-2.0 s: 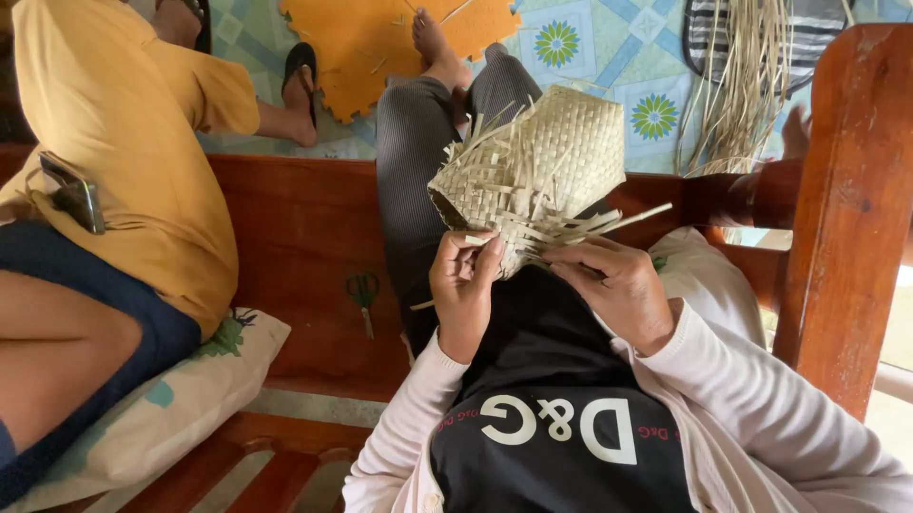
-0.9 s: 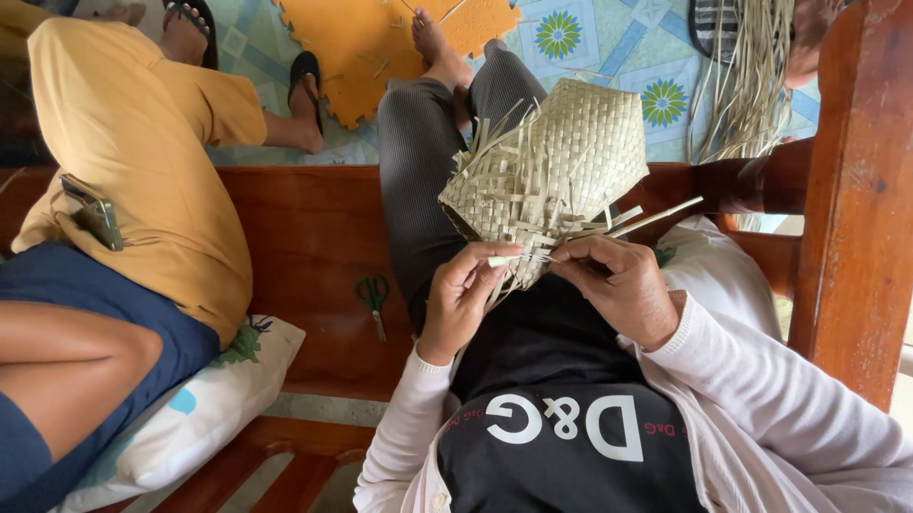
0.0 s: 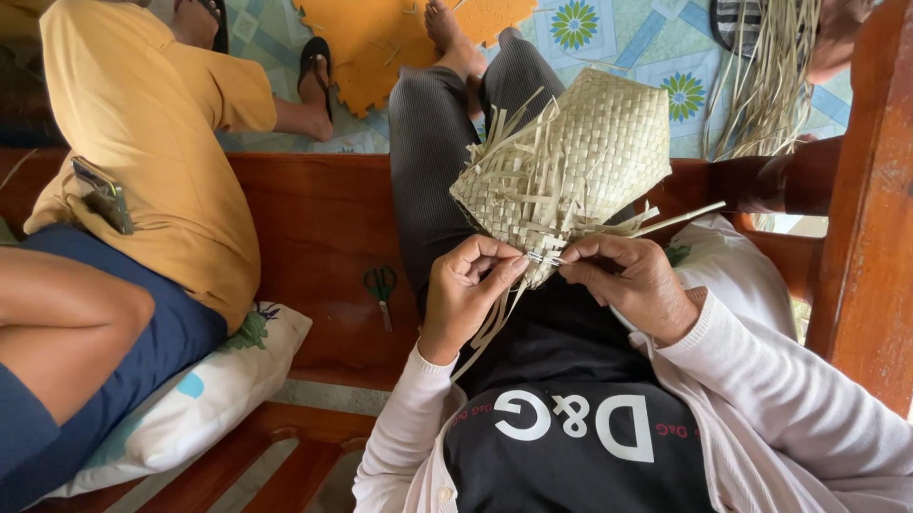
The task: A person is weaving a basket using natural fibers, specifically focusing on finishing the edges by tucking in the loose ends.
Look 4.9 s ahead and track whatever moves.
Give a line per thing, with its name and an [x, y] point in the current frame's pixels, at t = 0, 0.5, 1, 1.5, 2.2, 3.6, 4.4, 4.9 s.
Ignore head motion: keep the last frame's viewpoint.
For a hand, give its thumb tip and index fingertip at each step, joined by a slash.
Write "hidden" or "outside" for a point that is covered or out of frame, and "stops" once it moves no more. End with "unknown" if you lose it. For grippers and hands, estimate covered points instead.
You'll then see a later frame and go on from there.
woven fiber basket: [562, 168] [567, 168] [564, 168] [560, 166] [563, 170] [537, 162] [562, 179] [562, 175]
small metal weaving pin: [546, 259] [546, 261] [545, 263] [554, 261] hidden hidden hidden [551, 231]
left hand: [524, 263]/[519, 253] [525, 258]/[523, 252] [524, 265]/[520, 259] [536, 261]/[542, 247] [531, 253]/[527, 253] [530, 233]/[494, 267] [530, 224]/[505, 262] [529, 236]/[512, 253]
right hand: [564, 269]/[565, 259] [559, 269]/[560, 259] [559, 269]/[560, 261] [560, 264]/[562, 256] [560, 265]/[562, 258] [565, 254]/[549, 236] [587, 266]/[575, 260] [563, 237]/[549, 218]

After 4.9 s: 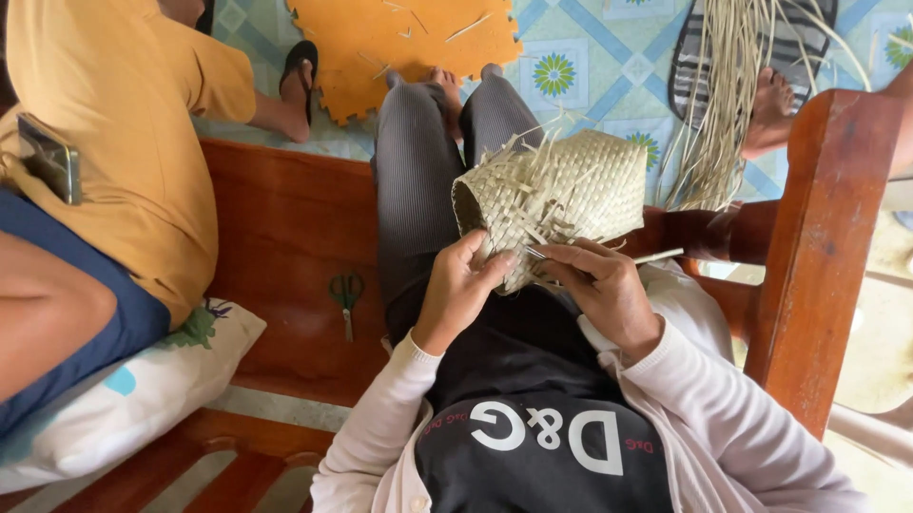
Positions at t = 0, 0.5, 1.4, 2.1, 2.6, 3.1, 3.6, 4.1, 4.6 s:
left hand: [512, 256]/[493, 270] [490, 248]/[499, 278] [508, 272]/[496, 294] [501, 262]/[507, 272] [491, 270]/[498, 278] [491, 275]/[499, 277] [496, 277]/[501, 276] stops
right hand: [544, 259]/[534, 240] [549, 277]/[538, 262] [536, 282]/[535, 274] [567, 284]/[539, 279] [546, 285]/[530, 278] [547, 285]/[539, 278] [547, 280]/[540, 277] [550, 281]/[535, 269] [552, 285]/[544, 277]

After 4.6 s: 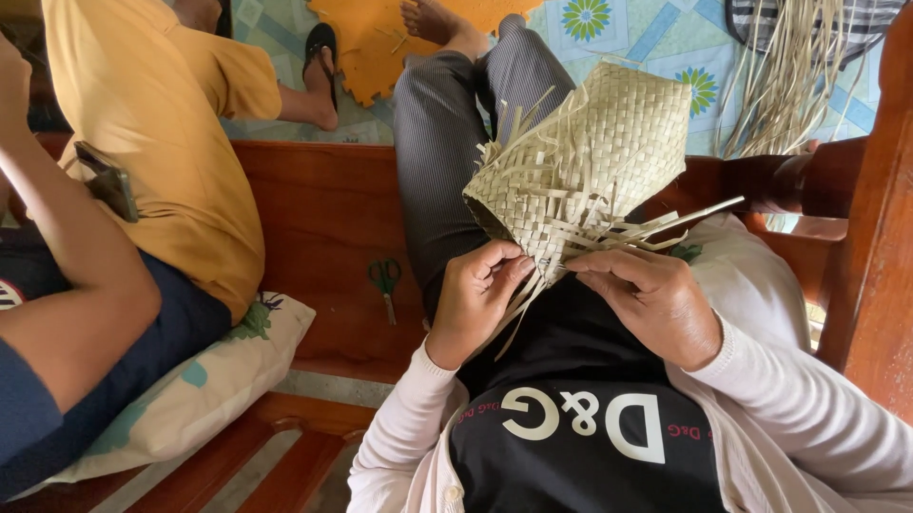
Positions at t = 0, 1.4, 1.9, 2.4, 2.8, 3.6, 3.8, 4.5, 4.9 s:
left hand: [526, 262]/[525, 263] [531, 260]/[533, 265] [542, 255]/[541, 252] [520, 277]/[518, 287] [422, 493]/[424, 490] [527, 317]/[539, 316] [531, 267]/[535, 259] [540, 258]/[525, 244] [542, 260]/[516, 248]
right hand: [583, 268]/[573, 260] [579, 265]/[575, 258] [580, 260]/[579, 259] [575, 249]/[578, 241] [577, 244]/[586, 243] [572, 251]/[574, 244] [572, 254]/[578, 251] [567, 266]/[574, 261] [571, 265]/[572, 258]

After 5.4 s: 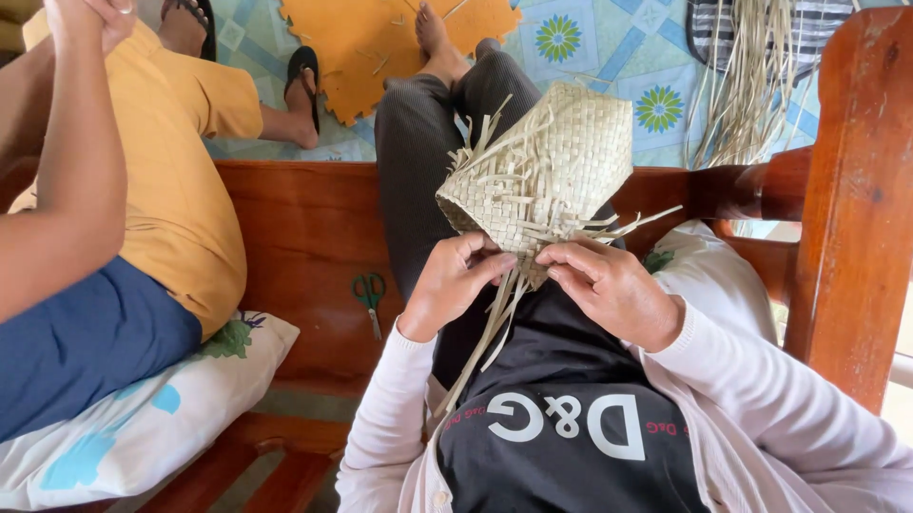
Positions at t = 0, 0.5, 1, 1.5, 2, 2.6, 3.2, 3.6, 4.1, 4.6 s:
woven fiber basket: [538, 177] [524, 170] [511, 180] [503, 184] [501, 187] [525, 170] [533, 171] [539, 175] [550, 180] [551, 184]
small metal weaving pin: hidden hidden hidden hidden hidden [572, 292] [544, 254] stops
left hand: [516, 258]/[510, 265] [484, 239]/[478, 239] [493, 231]/[491, 230] [482, 233]/[469, 224] [468, 238]/[469, 237] [512, 259]/[513, 227] [504, 242]/[508, 227] [512, 247]/[507, 228] [520, 256]/[510, 233] [515, 264]/[527, 247]
right hand: [553, 267]/[542, 258] [571, 269]/[533, 247] [549, 274]/[516, 252] [604, 275]/[565, 260] [624, 277]/[586, 264] [615, 302]/[578, 286] [571, 259]/[557, 256] [571, 260]/[558, 259] [564, 265]/[555, 262] [562, 265]/[560, 258]

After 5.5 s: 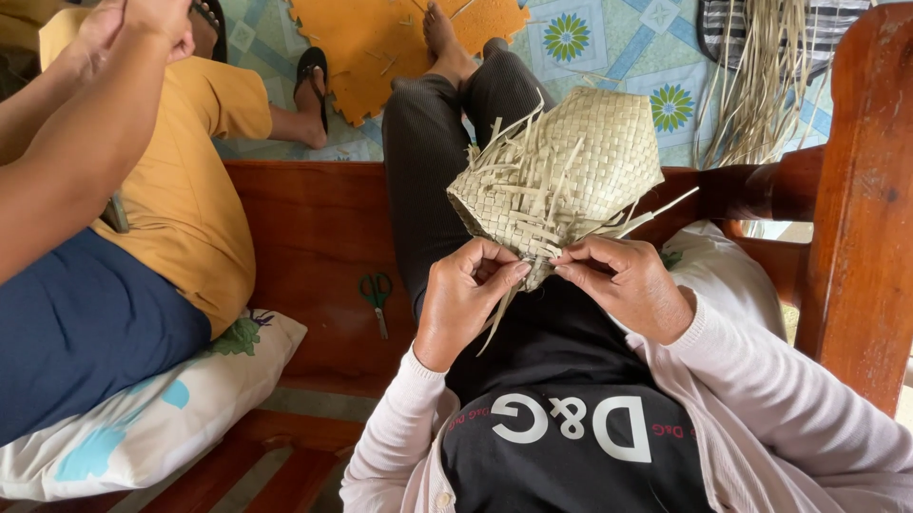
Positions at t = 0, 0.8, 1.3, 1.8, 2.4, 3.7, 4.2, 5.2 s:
woven fiber basket: [556, 178] [557, 176] [562, 182] [556, 176] [538, 174] [547, 176] [548, 177] [553, 183]
small metal weaving pin: hidden hidden hidden hidden hidden [600, 284] [557, 260] hidden
left hand: [525, 266]/[520, 262] [533, 261]/[520, 255] [536, 265]/[522, 258] [516, 244]/[507, 256] [525, 236]/[511, 266] [521, 239]/[518, 252] [504, 241]/[521, 271] [529, 253]/[524, 277]
right hand: [560, 265]/[558, 258] [562, 267]/[561, 261] [561, 268]/[557, 262] [563, 265]/[546, 252] [556, 257]/[532, 231] [625, 290]/[600, 269] [578, 263]/[560, 261] [571, 265]/[559, 265]

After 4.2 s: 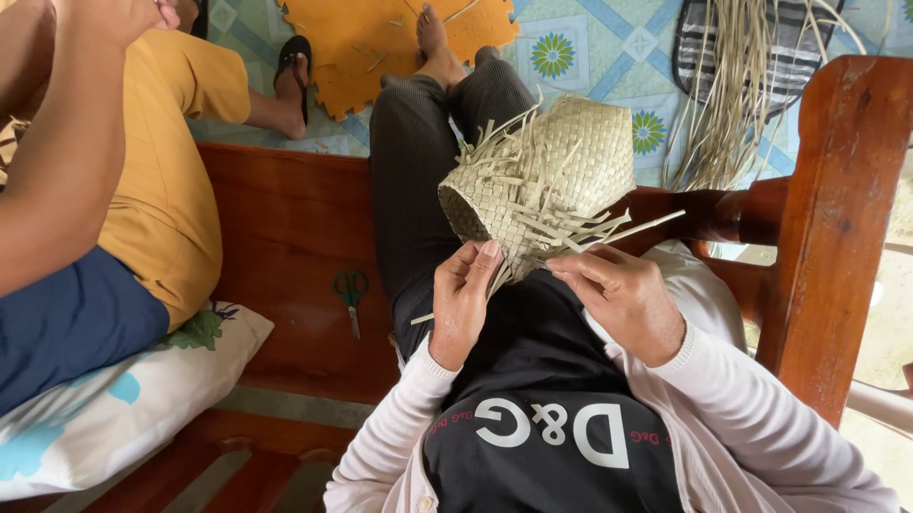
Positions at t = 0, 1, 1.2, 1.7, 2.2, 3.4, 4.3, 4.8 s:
left hand: [490, 242]/[505, 273] [514, 256]/[507, 279] [514, 262]/[514, 283] [510, 264]/[522, 270] [507, 265]/[512, 273] [518, 262]/[522, 272] [529, 258]/[515, 264] [524, 281]/[504, 289]
right hand: [562, 268]/[545, 265] [554, 270]/[543, 269] [554, 269]/[546, 267] [570, 272]/[552, 269] [555, 272]/[548, 267] [555, 265]/[555, 261] [558, 260]/[574, 266] [560, 258]/[566, 260]

